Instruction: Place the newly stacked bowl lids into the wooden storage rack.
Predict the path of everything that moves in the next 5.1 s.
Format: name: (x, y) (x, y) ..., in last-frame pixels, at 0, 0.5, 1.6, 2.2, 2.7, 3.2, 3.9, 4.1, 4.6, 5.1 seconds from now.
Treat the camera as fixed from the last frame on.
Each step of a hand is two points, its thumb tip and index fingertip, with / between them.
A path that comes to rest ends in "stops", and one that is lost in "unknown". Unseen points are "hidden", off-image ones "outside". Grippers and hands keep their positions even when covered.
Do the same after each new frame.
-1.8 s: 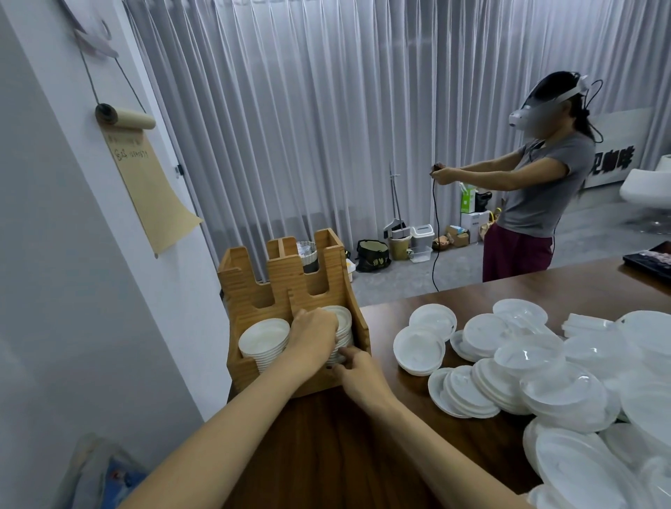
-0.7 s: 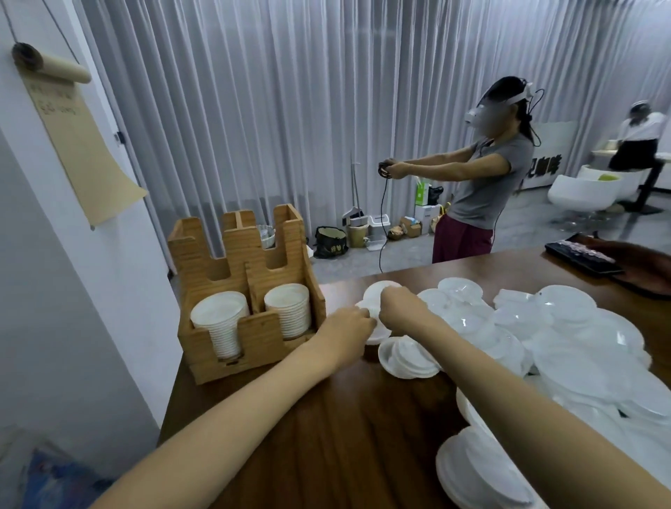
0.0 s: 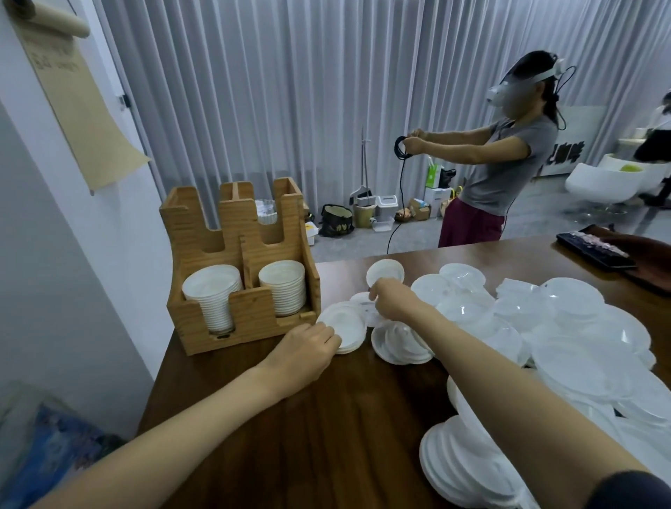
large white plastic lid: (342, 324) (339, 331) (261, 403) (262, 405) (311, 425) (325, 446) (323, 455) stops
small white plastic lid: hidden hidden hidden hidden (259, 409) (259, 409) (259, 409) (259, 409) (265, 411) (300, 365)
small white plastic lid: (385, 274) (385, 283) (329, 394) (325, 382) (324, 382) (324, 382) (324, 382) (324, 382) (314, 379) (313, 390)
left hand: (323, 360)/(325, 360) (323, 362)/(326, 364) (253, 452)/(251, 446) (242, 435)/(243, 430) (267, 433)/(281, 430) (271, 462)/(289, 459) (268, 483)/(309, 468) (271, 459)/(308, 448) (225, 438)/(248, 426) (265, 387)/(279, 378)
right hand: (385, 299)/(377, 296) (373, 301)/(376, 285) (326, 403)/(315, 401) (324, 398)/(310, 386) (353, 424)/(353, 428) (360, 411)/(352, 425) (344, 438)/(348, 439) (338, 436)/(349, 423) (343, 381)/(330, 364) (343, 379)/(330, 373)

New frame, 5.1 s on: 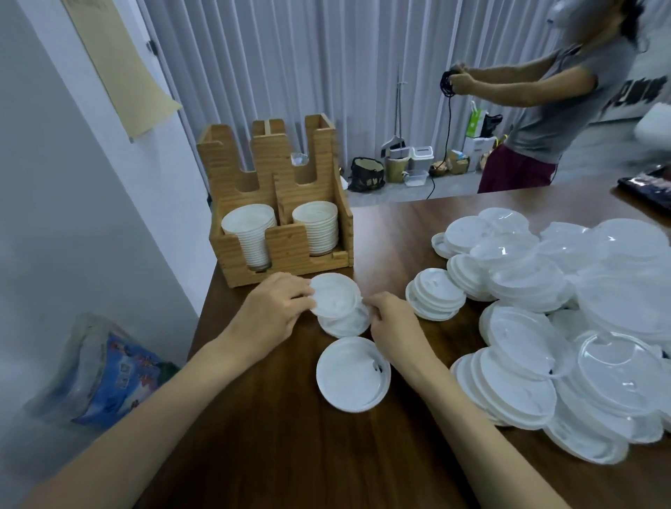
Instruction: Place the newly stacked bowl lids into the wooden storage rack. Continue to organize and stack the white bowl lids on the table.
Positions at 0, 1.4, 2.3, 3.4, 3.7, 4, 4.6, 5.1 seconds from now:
small white plastic lid: (333, 295) (349, 310) stops
large white plastic lid: hidden hidden hidden (315, 271) (260, 331) (268, 333) stops
large white plastic lid: hidden hidden hidden (364, 300) (331, 316) (340, 305) (342, 334) (343, 363)
left hand: (301, 313)/(313, 306) (315, 321)/(348, 303) (463, 270)/(484, 242) (304, 307)/(304, 299) (256, 371)/(261, 365) (309, 348)/(298, 324) (327, 366)/(342, 347) (341, 393)/(355, 382)
right hand: (375, 310)/(361, 305) (371, 304)/(363, 298) (491, 277)/(524, 228) (345, 322)/(370, 246) (316, 343)/(345, 263) (328, 321)/(351, 266) (386, 303)/(374, 315) (383, 328)/(373, 345)

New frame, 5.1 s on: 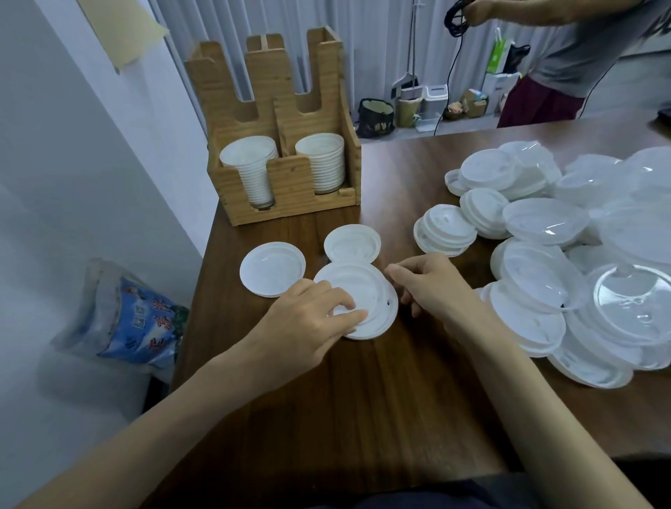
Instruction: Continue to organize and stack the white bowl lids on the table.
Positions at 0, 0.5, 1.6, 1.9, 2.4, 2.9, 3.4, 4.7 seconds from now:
large white plastic lid: (273, 269) (273, 269) (274, 269) (268, 257) (341, 247) (342, 265) (349, 284) (297, 224)
large white plastic lid: (349, 292) (361, 300) (345, 287) (345, 288) (349, 301) (349, 301) hidden hidden
left hand: (347, 322)/(361, 313) (367, 327)/(377, 313) (264, 312)/(270, 281) (251, 295)/(264, 278) (303, 278)/(319, 257) (339, 298)/(346, 281) (341, 312)/(352, 302) (296, 265)/(302, 240)
right hand: (391, 262)/(380, 279) (382, 267)/(374, 276) (362, 284)/(363, 274) (358, 279)/(361, 274) (362, 241)/(345, 225) (381, 230)/(374, 253) (377, 246)/(378, 277) (314, 224)/(325, 205)

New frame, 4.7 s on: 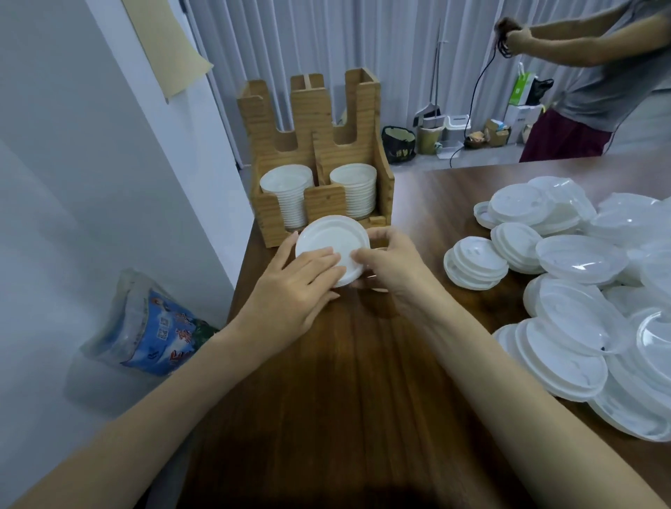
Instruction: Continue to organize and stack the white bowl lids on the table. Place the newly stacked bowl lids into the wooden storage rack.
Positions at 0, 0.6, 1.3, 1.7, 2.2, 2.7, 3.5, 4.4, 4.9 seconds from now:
small white plastic lid: (385, 262) (385, 262) (385, 262) (385, 262) (385, 262) (385, 262) (345, 259) (361, 266) (357, 266)
large white plastic lid: (332, 250) (287, 196) (283, 160) (284, 164) stops
stack of small white lids: (476, 261) (476, 261) (476, 261) (476, 261) (476, 261) (476, 261) (443, 264) (410, 255) (390, 270)
left hand: (329, 289)/(336, 265) (289, 225)/(292, 205) (283, 176)/(285, 173) (285, 174)/(287, 166) (286, 177)/(291, 176) (355, 214)/(363, 192) (379, 274)/(397, 260) (380, 272)/(380, 233) (369, 254)/(363, 266)
right hand: (349, 251)/(360, 232) (306, 190)/(310, 188) (299, 214)/(294, 181) (301, 215)/(293, 184) (305, 215)/(293, 177) (379, 224)/(378, 205) (424, 269)/(452, 236) (385, 260)/(411, 237) (402, 255)/(400, 239)

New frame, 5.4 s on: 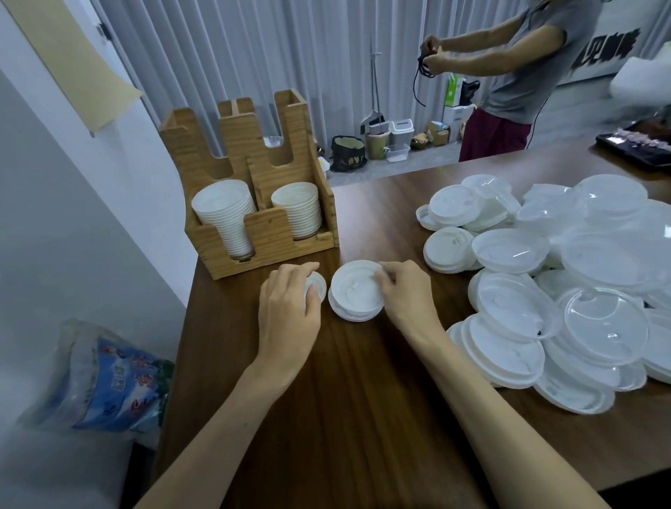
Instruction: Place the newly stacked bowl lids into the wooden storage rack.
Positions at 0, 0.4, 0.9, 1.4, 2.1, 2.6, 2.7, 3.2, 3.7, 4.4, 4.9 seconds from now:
stack of small white lids: (356, 290) (349, 297) (347, 284) (323, 288) (323, 294) (341, 275) (341, 275) (338, 276) (330, 276) (336, 276) (340, 273)
left hand: (310, 287)/(314, 265) (309, 292)/(320, 274) (333, 284)/(321, 264) (314, 287)/(315, 269) (313, 276)/(296, 242) (350, 295)/(346, 306) (347, 294)/(345, 308) (343, 289)/(342, 298) (342, 291)/(342, 297) (347, 301)/(354, 274) (330, 299)/(338, 288)
right hand: (381, 269)/(375, 284) (372, 274)/(370, 283) (370, 267)/(367, 267) (331, 279)/(322, 262) (330, 249)/(295, 270) (364, 245)/(322, 260) (365, 245)/(324, 257) (383, 246)/(327, 258) (365, 250)/(318, 261) (357, 244)/(321, 254) (349, 265)/(338, 273)

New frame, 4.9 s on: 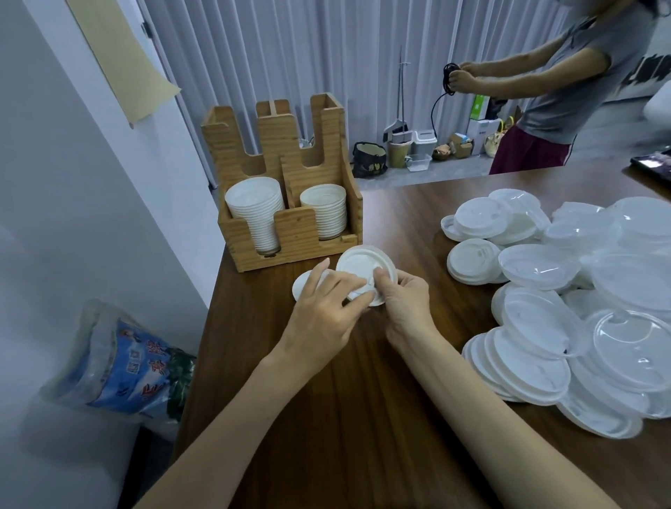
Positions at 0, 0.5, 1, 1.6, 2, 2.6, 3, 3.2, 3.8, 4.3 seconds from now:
stack of small white lids: (366, 275) (286, 256) (299, 269) (315, 297) (317, 301) (317, 302) (320, 289) (330, 287) (325, 268) (318, 257)
left hand: (354, 300)/(363, 289) (286, 285)/(291, 270) (289, 299)/(299, 286) (302, 317)/(313, 307) (309, 322)/(319, 309) (315, 330)/(326, 311) (304, 326)/(327, 302) (326, 314)/(325, 282) (323, 259)/(321, 243) (312, 252)/(306, 243)
right hand: (374, 268)/(363, 274) (335, 283)/(354, 249) (295, 313)/(330, 239) (314, 331)/(327, 252) (315, 332)/(326, 255) (315, 336)/(321, 261) (326, 286)/(338, 253) (340, 281)/(334, 260) (335, 259)/(326, 242) (326, 245)/(323, 234)

